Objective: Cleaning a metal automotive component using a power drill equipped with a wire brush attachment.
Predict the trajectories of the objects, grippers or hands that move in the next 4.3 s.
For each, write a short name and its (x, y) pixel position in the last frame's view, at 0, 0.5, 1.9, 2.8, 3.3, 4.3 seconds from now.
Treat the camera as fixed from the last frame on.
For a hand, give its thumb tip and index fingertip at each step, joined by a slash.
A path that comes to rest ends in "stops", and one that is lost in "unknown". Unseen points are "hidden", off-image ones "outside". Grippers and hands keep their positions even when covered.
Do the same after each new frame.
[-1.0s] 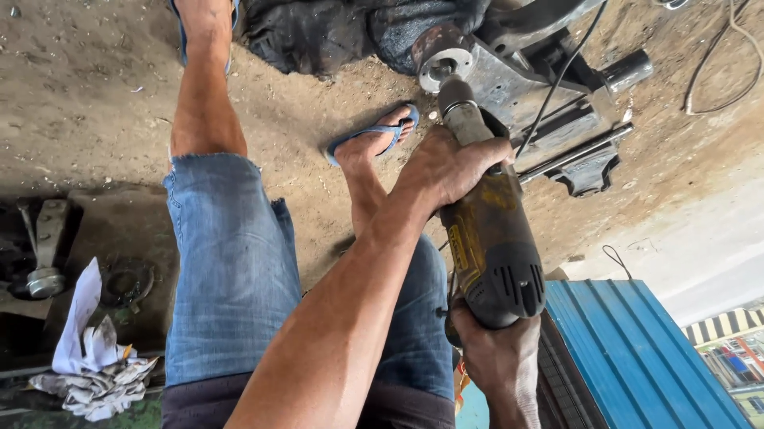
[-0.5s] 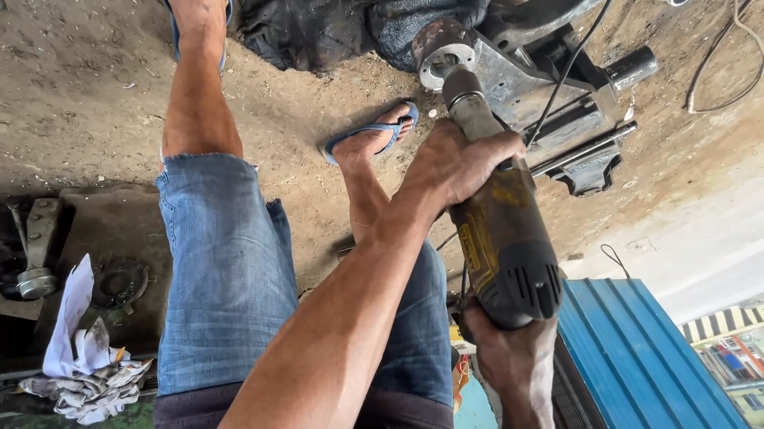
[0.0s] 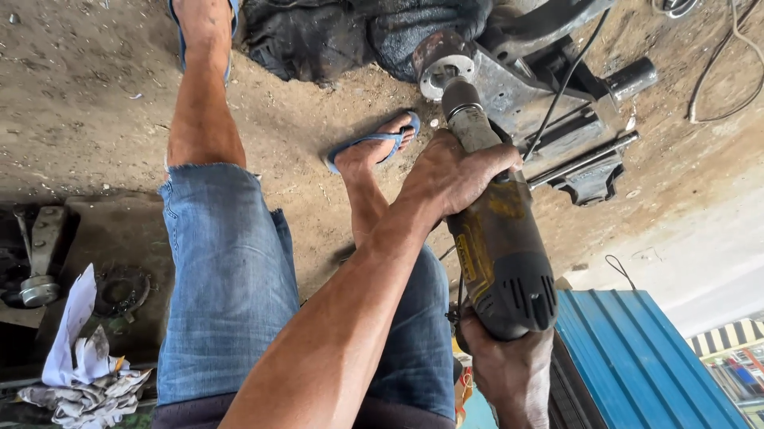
yellow and black power drill with wire brush: (495, 230) (491, 225) (502, 231) (512, 234) (505, 238) (468, 389)
left hand: (516, 158)/(501, 166) (515, 163)/(500, 170) (518, 160)/(506, 173) (531, 155)/(513, 169) (529, 163)/(483, 170) (554, 293)/(513, 240)
right hand: (463, 307)/(514, 274) (456, 308)/(516, 288) (470, 312)/(525, 285) (478, 317)/(520, 285) (463, 315)/(469, 294) outside

